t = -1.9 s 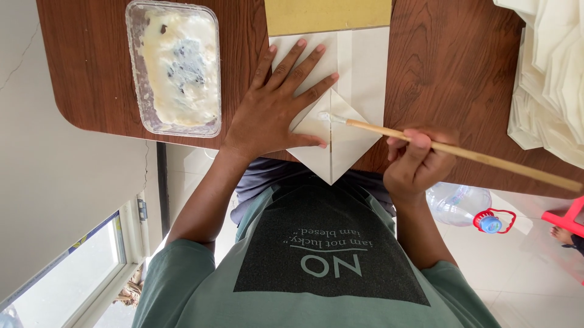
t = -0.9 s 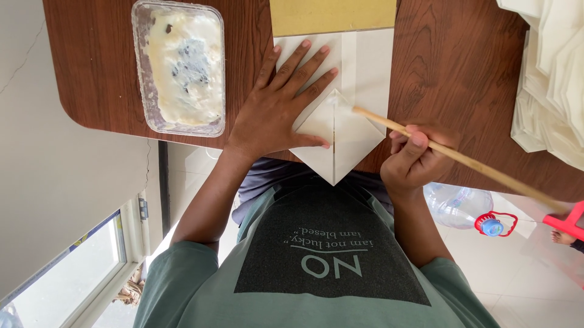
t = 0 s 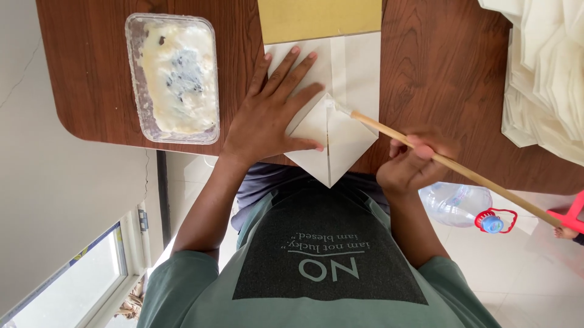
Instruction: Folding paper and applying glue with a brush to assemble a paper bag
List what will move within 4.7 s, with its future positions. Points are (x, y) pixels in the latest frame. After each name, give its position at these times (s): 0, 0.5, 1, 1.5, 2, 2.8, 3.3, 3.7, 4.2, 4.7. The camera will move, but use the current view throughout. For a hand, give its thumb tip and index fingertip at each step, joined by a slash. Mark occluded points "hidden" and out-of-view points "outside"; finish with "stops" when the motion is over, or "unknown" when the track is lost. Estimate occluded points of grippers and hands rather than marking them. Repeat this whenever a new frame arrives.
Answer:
long wooden glue brush: (443, 159) (413, 185) (461, 109) (460, 111) (466, 97) (458, 114) (446, 117) (459, 112) (461, 108) (464, 113)
left hand: (329, 147)/(319, 87) (327, 147)/(332, 91) (324, 147)/(330, 92) (324, 148)/(330, 92) (325, 148)/(330, 92) (327, 153)/(320, 70) stops
right hand: (426, 150)/(416, 140) (402, 184)/(392, 165) (444, 103)/(424, 109) (438, 103)/(422, 106) (452, 91)/(432, 97) (456, 109)/(433, 109) (415, 112)/(400, 116) (460, 106)/(436, 109) (472, 102)/(446, 106) (465, 108)/(442, 107)

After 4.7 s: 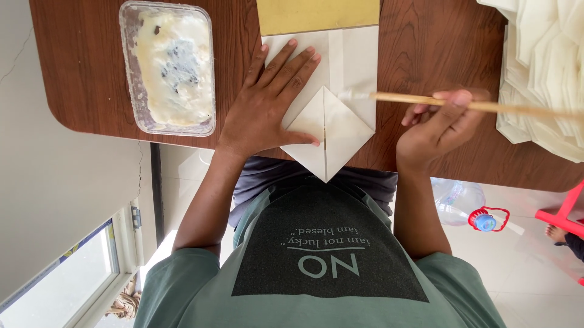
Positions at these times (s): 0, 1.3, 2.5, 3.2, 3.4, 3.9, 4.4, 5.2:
long wooden glue brush: (464, 104) (196, 91) (177, 73) stops
left hand: (326, 147)/(316, 58) (119, 109)/(126, 99) (307, 106)/(309, 98) (328, 78)/(322, 83) (332, 88)/(321, 88) (297, 114)/(300, 110) (292, 121)/(294, 124) (294, 128)/(304, 131)
right hand: (465, 97)/(442, 98) (257, 57)/(275, 54) (355, 108)/(350, 100) (350, 110)/(351, 105) (351, 109)/(350, 107) (352, 108)/(351, 107) (350, 117)/(343, 112) (332, 145)/(327, 144)

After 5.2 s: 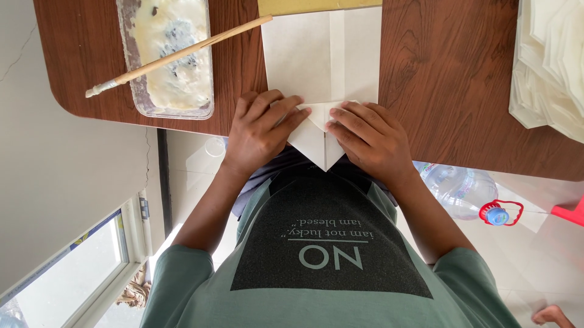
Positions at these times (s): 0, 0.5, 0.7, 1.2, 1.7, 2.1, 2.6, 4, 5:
long wooden glue brush: (180, 54) (180, 54) (180, 54) (180, 54) (180, 54) (180, 54) (180, 54) (180, 54) (292, 107)
white folded paper bag: (323, 71) (324, 71) (323, 72) (324, 72) (327, 82) (329, 82) (330, 78) (348, 36) (354, 21)
left hand: (295, 111)/(306, 114) (298, 144)/(318, 121) (302, 149)/(321, 128) (310, 156)/(316, 152) (321, 157)/(311, 154) (323, 146)/(312, 145) (307, 131)/(320, 128) (315, 85)/(286, 46) (292, 120)/(279, 123)
right hand: (334, 128)/(330, 128) (334, 149)/(325, 126) (333, 151)/(323, 132) (334, 159)/(341, 149) (339, 148)/(351, 154) (343, 142)/(355, 149) (354, 125)/(350, 126) (373, 72)/(418, 31) (206, 83)/(200, 62)

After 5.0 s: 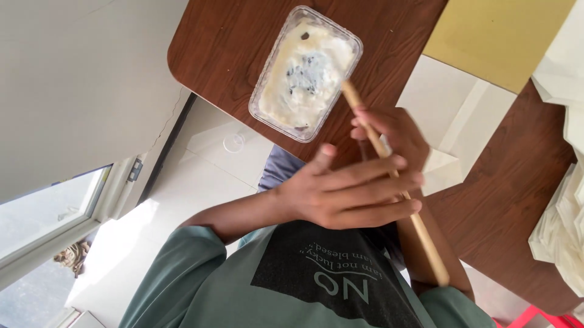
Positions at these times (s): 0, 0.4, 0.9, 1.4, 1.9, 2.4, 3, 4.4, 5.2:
long wooden glue brush: (392, 173) (399, 150) (393, 153) (412, 136) (414, 149) (386, 174) (411, 182) (539, 212) (506, 270)
left hand: (405, 192)/(419, 200) (330, 139)/(259, 83) (330, 139)/(256, 83) (331, 138)/(257, 85) (330, 138)/(255, 86) (332, 139)/(257, 87) (332, 140)/(258, 93) (402, 170)/(426, 154) (401, 171)/(425, 156)
right hand: (366, 137)/(359, 114) (343, 108)/(343, 96) (342, 105)/(340, 98) (349, 103)/(346, 94) (337, 121)/(330, 116) (334, 134)/(329, 126) (362, 147)/(356, 141) (516, 210)/(502, 201) (463, 233)/(445, 221)

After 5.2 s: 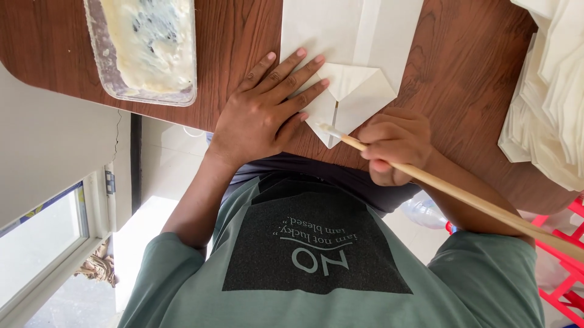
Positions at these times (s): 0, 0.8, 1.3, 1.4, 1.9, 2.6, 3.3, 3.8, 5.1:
long wooden glue brush: (452, 190) (452, 119) (455, 101) (457, 86) (451, 163) (460, 92) (476, 133) (433, 233) (453, 191)
left hand: (307, 108)/(328, 80) (302, 106)/(327, 79) (306, 107)/(329, 79) (306, 109)/(329, 79) (305, 109)/(329, 79) (310, 109)/(330, 79) (349, 89)/(371, 57) (346, 84)/(370, 52) (349, 87)/(366, 44)
right hand: (378, 164)/(367, 154) (384, 134)/(369, 132) (388, 122)/(372, 124) (385, 109)/(374, 111) (356, 143)/(354, 140) (390, 127)/(371, 128) (422, 124)/(408, 125) (378, 189)/(365, 177) (408, 177)/(384, 169)

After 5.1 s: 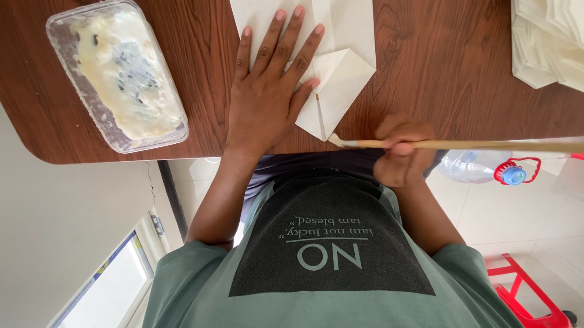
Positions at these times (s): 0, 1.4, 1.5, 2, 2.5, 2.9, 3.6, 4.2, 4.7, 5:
long wooden glue brush: (456, 145) (463, 128) (465, 172) (455, 189) (450, 169) (458, 161) (395, 132) (133, 114) (104, 95) (102, 91)
left hand: (318, 75)/(320, 28) (319, 75)/(317, 26) (318, 75)/(317, 27) (319, 76)/(316, 26) (320, 77)/(313, 25) (320, 76)/(314, 23) (302, 132)/(288, 104) (74, 141)/(86, 139) (66, 119)/(70, 120) (90, 140)/(86, 139)
right hand: (404, 145)/(381, 144) (428, 114)/(416, 113) (421, 143)/(411, 134) (397, 150)/(386, 139) (388, 148)/(368, 136) (405, 151)/(386, 143) (339, 130)/(359, 118) (230, 48)/(248, 41) (186, 42)/(200, 37) (188, 38)/(204, 14)

